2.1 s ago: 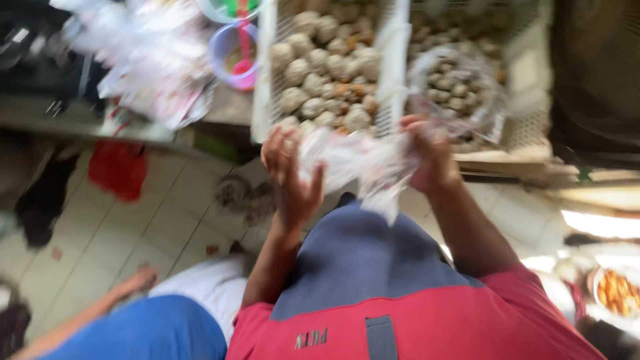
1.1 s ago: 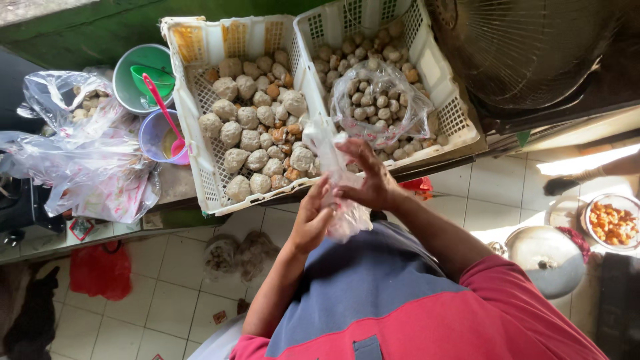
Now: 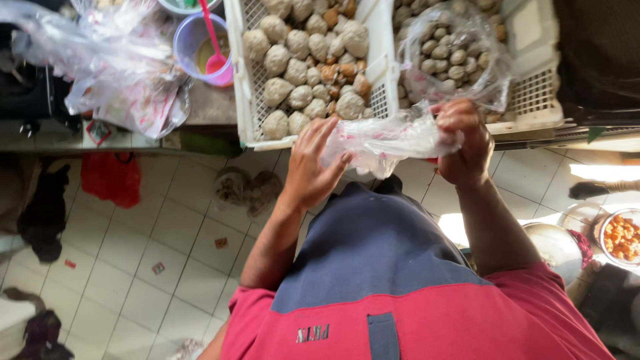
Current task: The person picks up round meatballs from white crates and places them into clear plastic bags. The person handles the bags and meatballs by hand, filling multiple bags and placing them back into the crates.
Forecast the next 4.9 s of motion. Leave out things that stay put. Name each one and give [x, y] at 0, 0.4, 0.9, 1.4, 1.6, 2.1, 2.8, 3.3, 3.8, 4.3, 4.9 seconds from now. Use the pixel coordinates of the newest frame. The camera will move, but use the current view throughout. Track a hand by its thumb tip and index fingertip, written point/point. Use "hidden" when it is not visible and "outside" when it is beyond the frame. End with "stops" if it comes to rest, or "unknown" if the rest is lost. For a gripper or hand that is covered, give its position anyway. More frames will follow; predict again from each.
clear plastic bag with red print: [385, 142] [336, 145] [349, 129] [357, 96] [361, 89] [342, 141] [326, 131] [330, 116] [328, 133] [317, 118] [314, 120]
left hand: [351, 153]/[335, 116] [341, 118]/[344, 112] [288, 129]/[294, 105] [264, 106]/[253, 94] [289, 82]/[285, 77] [338, 137]/[313, 120] [274, 118]/[280, 102] [284, 98]/[289, 79] [306, 110]/[322, 78] [336, 153]/[362, 133] [344, 149]/[367, 134]
right hand: [434, 126]/[438, 121] [390, 118]/[401, 105] [389, 129]/[396, 102] [423, 65]/[418, 70] [416, 66]/[406, 55] [345, 115]/[346, 113] [354, 110]/[352, 105] [353, 108]/[353, 98] [351, 107]/[352, 84] [334, 130]/[327, 107] [337, 135]/[330, 119]

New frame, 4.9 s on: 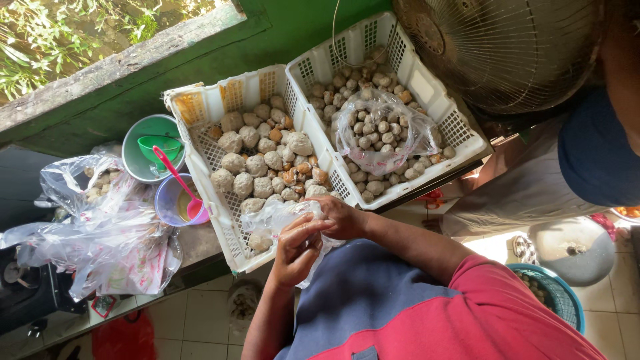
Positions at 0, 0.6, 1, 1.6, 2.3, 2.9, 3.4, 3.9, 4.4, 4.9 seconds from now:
clear plastic bag with red print: [285, 226] [282, 229] [285, 230] [261, 195] [276, 192] [284, 163] [254, 161] [263, 202] [275, 191] [269, 178]
left hand: [317, 243]/[330, 225] [321, 247]/[332, 229] [313, 246]/[322, 228] [287, 163]/[302, 145] [325, 209]/[345, 198] [259, 208]/[249, 180] [291, 201]/[284, 193] [247, 222]/[216, 229] [292, 205]/[278, 189] [262, 200]/[250, 180]
right hand: [312, 227]/[300, 217] [306, 233]/[292, 217] [310, 230]/[295, 207] [312, 207]/[304, 188] [326, 181]/[319, 176] [319, 142]/[322, 142] [323, 148]/[328, 128] [304, 177]/[303, 177] [374, 141]/[369, 136] [379, 144]/[373, 124]

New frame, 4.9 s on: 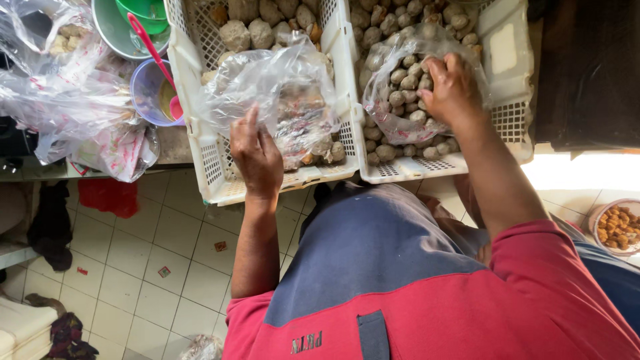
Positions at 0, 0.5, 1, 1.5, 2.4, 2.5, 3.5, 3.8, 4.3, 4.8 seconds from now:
clear plastic bag with red print: [275, 103] [275, 84] [291, 102] [287, 117] [282, 106] [291, 110] [298, 111] [290, 107] [292, 108] [281, 113]
left hand: [261, 126]/[251, 99] [269, 127]/[263, 107] [281, 125]/[288, 125] [280, 148]/[272, 135] [258, 139]/[258, 153] [258, 146]/[266, 150] [277, 156]/[273, 126] [277, 152]/[272, 125] [270, 156]/[262, 128] [267, 153]/[254, 123]
right hand: [420, 96]/[425, 68] [368, 114]/[363, 102] [337, 162]/[331, 148] [430, 79]/[430, 65] [332, 84]/[338, 50] [336, 65]/[346, 62] [416, 114]/[423, 100] [357, 122]/[352, 101] [435, 104]/[432, 99] [343, 115]/[336, 95]

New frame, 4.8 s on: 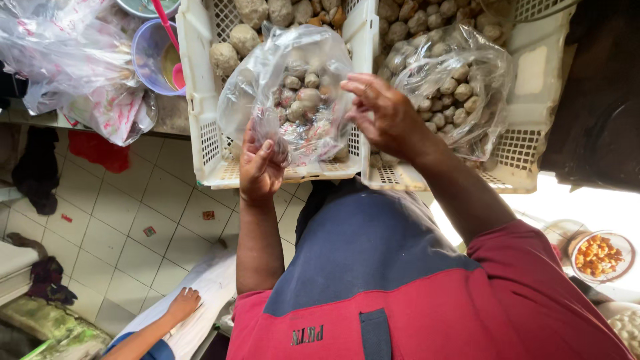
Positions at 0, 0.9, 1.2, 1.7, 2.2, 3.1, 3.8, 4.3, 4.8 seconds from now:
clear plastic bag with red print: [290, 98] [269, 69] [269, 69] [269, 69] [279, 68] [281, 87] [274, 88] [303, 89] [299, 88]
plastic bag of small meatballs: [448, 90] [434, 86] [440, 98] [441, 95] stops
left hand: [270, 140]/[260, 106] [420, 67]/[415, 69] [406, 52]/[406, 52] [415, 56]/[406, 50] [264, 95]/[236, 73] [272, 128]/[250, 108] [254, 120]/[256, 109] [276, 121]/[277, 101] [268, 122]/[272, 103]
right hand: [354, 114]/[350, 91] [463, 60]/[467, 18] [495, 56]/[487, 39] [430, 150]/[431, 146] [439, 103]/[433, 99] [310, 80]/[307, 70] [267, 71]/[264, 70] [351, 89]/[349, 63] [436, 91]/[446, 77]

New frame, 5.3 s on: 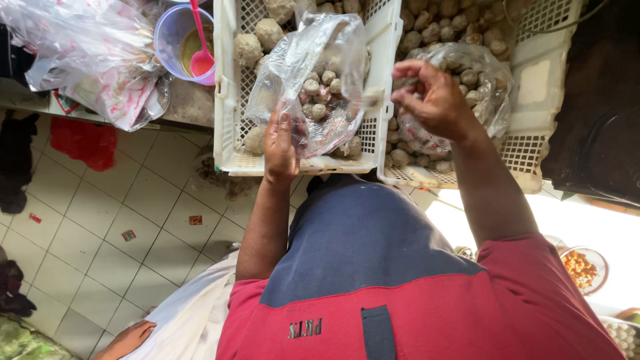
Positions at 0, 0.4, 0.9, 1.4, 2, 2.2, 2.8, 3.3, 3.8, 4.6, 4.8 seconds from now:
small round meatball: hidden [432, 106] [387, 100] hidden hidden hidden hidden hidden hidden hidden hidden
right hand: [403, 95]/[402, 80] [436, 122]/[434, 104] [389, 112]/[395, 96] [425, 114]/[418, 108] [423, 82]/[423, 78] [432, 103]/[432, 84] [355, 103]/[349, 82] [433, 102]/[428, 95] [428, 83]/[429, 76] [369, 89]/[369, 70] [454, 90]/[459, 76]

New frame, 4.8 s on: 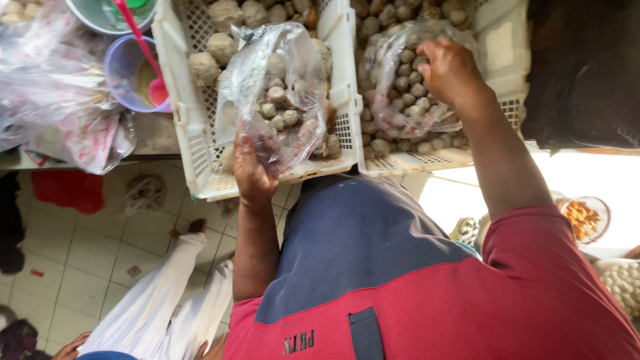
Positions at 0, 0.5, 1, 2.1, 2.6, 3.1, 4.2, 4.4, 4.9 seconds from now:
small round meatball: [422, 62] [392, 89] hidden hidden hidden hidden hidden hidden hidden
left hand: [245, 137]/[249, 117] [247, 134]/[252, 116] [242, 136]/[247, 117] [249, 133]/[257, 112] [252, 129]/[258, 107] [241, 140]/[250, 121] [245, 140]/[255, 119] [246, 135]/[253, 116] [259, 148]/[255, 131]
right hand: [418, 67]/[420, 51] [387, 102]/[394, 89] [400, 66]/[400, 56] [396, 61]/[397, 49] [432, 60]/[428, 51] [337, 76]/[336, 75] [404, 114]/[399, 108] [391, 113]/[395, 101] [394, 72]/[397, 65]

